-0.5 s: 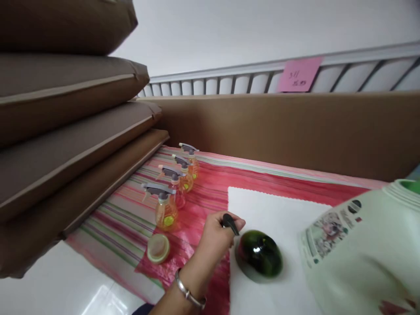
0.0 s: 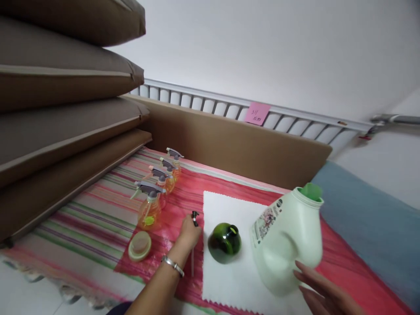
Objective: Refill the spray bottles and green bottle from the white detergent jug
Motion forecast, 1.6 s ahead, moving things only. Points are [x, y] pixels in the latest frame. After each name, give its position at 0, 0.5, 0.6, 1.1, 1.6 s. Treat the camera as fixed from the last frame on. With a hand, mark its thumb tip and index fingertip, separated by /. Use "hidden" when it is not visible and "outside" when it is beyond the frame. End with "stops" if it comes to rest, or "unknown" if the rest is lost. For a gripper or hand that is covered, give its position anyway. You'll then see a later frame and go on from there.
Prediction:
black pump head with tube: [195, 222] [200, 235] [201, 232] stops
left hand: [200, 228]/[199, 218] [205, 208]/[209, 223] [202, 204]/[206, 227] [199, 197]/[203, 220] [196, 190]/[196, 219]

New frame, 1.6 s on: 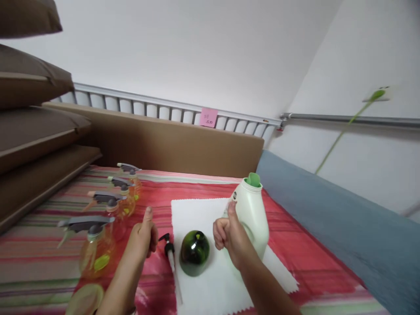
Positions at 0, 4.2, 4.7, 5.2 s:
left hand: [152, 207]/[157, 241] [164, 222]/[167, 241] [196, 275]/[212, 248] unknown

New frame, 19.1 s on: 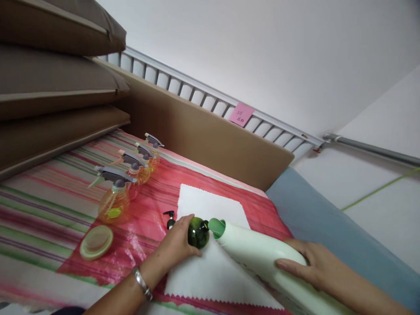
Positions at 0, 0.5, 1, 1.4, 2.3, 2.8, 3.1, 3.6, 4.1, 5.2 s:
round green bottle: [198, 233] [197, 232] [186, 211] [172, 198] [189, 215] [197, 233] [197, 235] stops
black pump head with tube: [171, 221] [171, 221] [171, 221] [171, 221] [257, 211] [256, 219] [219, 221] [211, 225] stops
white detergent jug: [272, 259] [274, 244] [238, 214] stops
left hand: [199, 255]/[195, 215] [196, 257]/[193, 215] [191, 225]/[184, 195] [177, 210]/[166, 182] [191, 234]/[184, 199] [198, 256]/[194, 215] [197, 260]/[194, 217] [196, 261]/[194, 218] [196, 262]/[194, 220] [196, 264]/[194, 224]
right hand: [275, 256]/[281, 266] [306, 231]/[301, 254] [251, 222]/[245, 234] [254, 238]/[255, 232] [247, 213]/[253, 203] [249, 222]/[255, 206] [215, 224]/[219, 212] [207, 229]/[207, 217] [203, 228]/[205, 217] [201, 229]/[203, 217]

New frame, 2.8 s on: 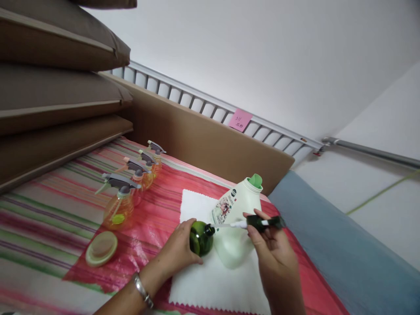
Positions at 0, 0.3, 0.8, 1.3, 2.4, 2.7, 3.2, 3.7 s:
black pump head with tube: [257, 223] [222, 226] [214, 229] stops
left hand: [201, 262]/[196, 220] [200, 266]/[197, 222] [199, 267]/[197, 223] [199, 268]/[197, 226] [199, 270]/[197, 229] stops
right hand: [250, 226]/[256, 209] [217, 229]/[221, 217] [209, 233]/[210, 222] [206, 233]/[208, 222] [203, 234]/[206, 222] [204, 235]/[207, 223] [203, 234]/[207, 227] [201, 231]/[207, 228]

